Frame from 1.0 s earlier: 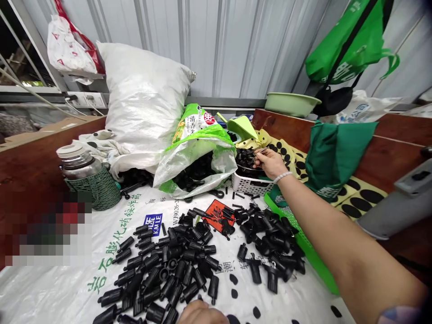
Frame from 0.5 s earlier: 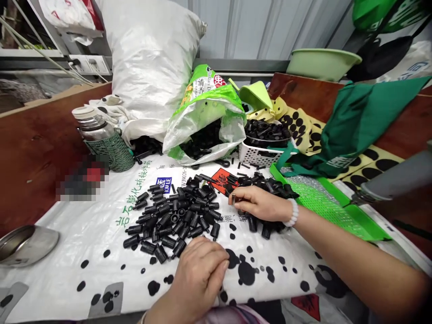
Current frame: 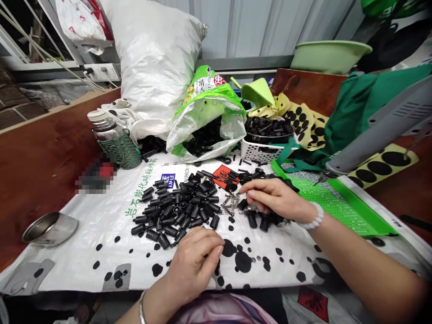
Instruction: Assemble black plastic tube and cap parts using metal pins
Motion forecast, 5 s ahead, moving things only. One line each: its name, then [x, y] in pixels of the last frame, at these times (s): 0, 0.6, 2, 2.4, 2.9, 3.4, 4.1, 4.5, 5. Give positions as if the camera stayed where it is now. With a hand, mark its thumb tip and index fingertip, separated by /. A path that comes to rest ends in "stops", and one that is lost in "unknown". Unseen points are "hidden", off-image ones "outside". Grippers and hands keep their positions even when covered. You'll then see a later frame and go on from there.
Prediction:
black plastic part: hidden [234, 176] [236, 180] [255, 182] hidden hidden hidden hidden hidden
flat metal pin: hidden hidden hidden hidden [274, 240] [272, 243] [268, 249] [279, 236] [269, 240]
round black plastic cap: hidden hidden hidden hidden hidden hidden [214, 180] [240, 190] [254, 235]
left hand: [218, 246]/[227, 245] [227, 189]/[235, 184] [238, 185]/[244, 178] [260, 189]/[267, 177] [248, 206]/[248, 202] [210, 180]/[209, 177] [214, 185]/[217, 179] [240, 198]/[243, 179] [258, 252]/[263, 225]
right hand: [247, 193]/[239, 195] [283, 250]/[264, 239] [278, 246]/[262, 236] [277, 246]/[264, 237] [282, 245]/[272, 236] [285, 253]/[276, 243] [285, 256]/[275, 247] [295, 246]/[291, 241] [287, 254]/[277, 244]

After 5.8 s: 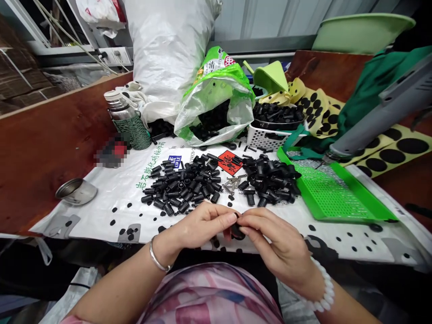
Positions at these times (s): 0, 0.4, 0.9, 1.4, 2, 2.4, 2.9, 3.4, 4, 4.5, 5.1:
flat metal pin: [238, 215] hidden hidden hidden hidden [249, 224] [258, 223] [263, 219] [254, 225] [245, 227] hidden
round black plastic cap: [237, 230] [236, 226] [240, 230] [236, 227] [234, 233] [256, 227] [264, 228] [269, 224] [255, 226] [248, 229] [243, 230]
black plastic tube: hidden hidden hidden hidden hidden hidden [246, 188] [242, 192] [235, 218] [236, 223] [233, 228]
left hand: [242, 219]/[245, 234] [233, 226]/[231, 239] [235, 230]/[229, 248] [232, 225]/[232, 240] [228, 231]/[227, 244] [242, 221]/[244, 215] [245, 186]/[243, 184] [240, 196]/[243, 189] [233, 221]/[236, 214] [234, 227]/[237, 219] [233, 232]/[240, 225]
right hand: [249, 227]/[238, 224] [247, 227]/[239, 219] [238, 242]/[236, 219] [230, 242]/[233, 218] [241, 234]/[237, 232] [262, 229]/[260, 225] [272, 230]/[271, 226] [275, 227]/[274, 223] [265, 232]/[260, 226] [256, 234]/[249, 230] [251, 239]/[238, 218]

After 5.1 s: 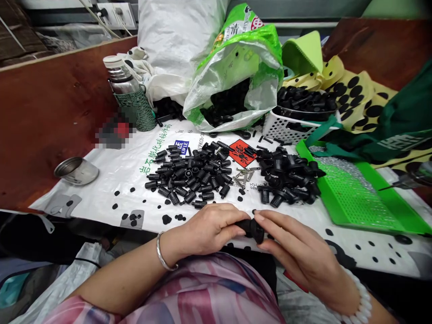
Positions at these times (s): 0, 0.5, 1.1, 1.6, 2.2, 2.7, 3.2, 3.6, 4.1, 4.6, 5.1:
round black plastic cap: [258, 230] [251, 225] [262, 232] [258, 232] [256, 202] [288, 183] hidden hidden hidden hidden hidden
black plastic tube: [246, 227] [242, 225] [249, 231] [247, 232] [246, 201] [282, 181] hidden hidden hidden hidden hidden
flat metal pin: hidden hidden hidden hidden hidden hidden [239, 175] [235, 187] [237, 202] [266, 193] [269, 192]
left hand: [246, 231]/[253, 224] [242, 230]/[249, 220] [249, 235]/[256, 227] [246, 236]/[254, 228] [243, 212]/[248, 194] [218, 206]/[224, 195] [217, 203]/[223, 196] [220, 202]/[221, 183] [235, 190]/[228, 198] [242, 168]/[238, 166] [236, 150]/[234, 147]
right hand: [266, 242]/[255, 218] [253, 237]/[253, 220] [261, 252]/[256, 211] [258, 242]/[252, 218] [256, 211]/[256, 187] [288, 190]/[289, 175] [241, 180]/[243, 189] [243, 189]/[239, 192] [257, 216]/[245, 208] [280, 209]/[271, 202] [283, 205]/[280, 196]

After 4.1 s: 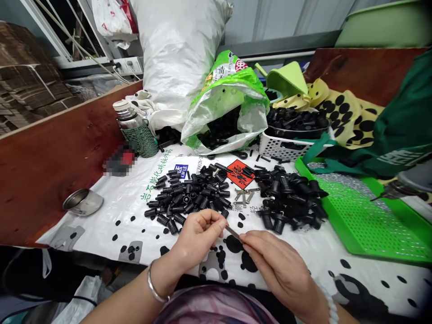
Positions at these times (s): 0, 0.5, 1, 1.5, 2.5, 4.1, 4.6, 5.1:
flat metal pin: [234, 233] [261, 222] [266, 219] [262, 243] [253, 269] hidden hidden hidden
round black plastic cap: hidden hidden [227, 169] [239, 234] [244, 262] hidden hidden [244, 255]
left hand: [230, 219]/[226, 227] [237, 193]/[235, 190] [232, 173]/[231, 170] [235, 233]/[247, 222] [243, 256]/[255, 251] unknown
right hand: [254, 249]/[240, 240] [278, 240]/[267, 232] [283, 234]/[278, 225] [283, 262]/[280, 255] [271, 287]/[256, 282] unknown

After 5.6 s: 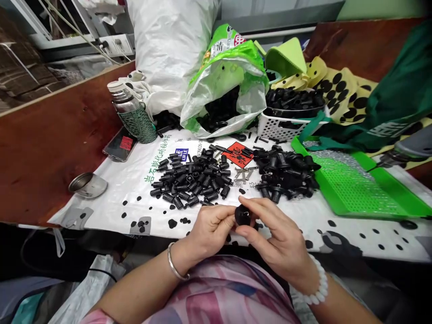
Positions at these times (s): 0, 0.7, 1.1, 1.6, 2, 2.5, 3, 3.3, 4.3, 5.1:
flat metal pin: hidden hidden hidden hidden [262, 219] [269, 218] [257, 217] [254, 225] hidden hidden
round black plastic cap: [243, 215] [233, 215] [234, 218] [243, 229] [271, 223] [276, 223] [263, 222] [249, 225] [242, 224] [244, 217]
black plastic tube: hidden hidden hidden hidden hidden [234, 191] [237, 212] [238, 220] [231, 222] [235, 212]
left hand: [238, 215]/[247, 224] [232, 214]/[242, 221] [234, 218]/[246, 219] [239, 226]/[244, 234] [242, 212]/[244, 198] [236, 195]/[235, 189] [239, 213]/[243, 207] [240, 223]/[245, 218] [235, 226]/[244, 223] [237, 215]/[246, 209]
right hand: [239, 224]/[237, 199] [236, 222]/[233, 208] [240, 226]/[236, 212] [252, 231]/[244, 230] [276, 227]/[274, 220] [283, 228]/[283, 221] [272, 227]/[270, 218] [257, 229]/[252, 222] [246, 238]/[237, 209] [250, 228]/[238, 204]

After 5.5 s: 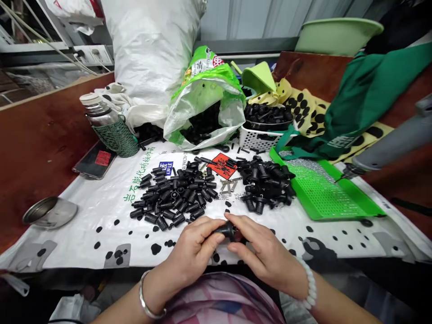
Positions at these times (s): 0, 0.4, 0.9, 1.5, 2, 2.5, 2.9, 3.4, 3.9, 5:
round black plastic cap: [232, 231] [236, 230] [272, 188] hidden hidden hidden hidden hidden hidden hidden
black plastic tube: [222, 231] [230, 232] [266, 187] hidden hidden hidden hidden hidden hidden hidden
flat metal pin: hidden hidden hidden hidden [226, 180] [227, 202] [233, 191] [238, 193] [235, 201] hidden
round black plastic cap: hidden hidden hidden hidden hidden hidden [187, 165] [221, 221] [219, 222] [227, 224]
left hand: [222, 235]/[230, 227] [231, 239]/[237, 228] [223, 232]/[225, 210] [204, 226]/[209, 211] [185, 209]/[190, 199] [203, 172]/[199, 172] [195, 162]/[194, 166] [217, 226]/[218, 215] [226, 234]/[222, 215] [229, 229]/[227, 217]
right hand: [233, 243]/[224, 218] [238, 231]/[230, 231] [264, 192]/[271, 169] [237, 181]/[233, 179] [229, 178]/[229, 182] [229, 203]/[227, 204] [242, 195]/[238, 190] [245, 193]/[242, 189] [242, 204]/[239, 199] [231, 227]/[228, 227]

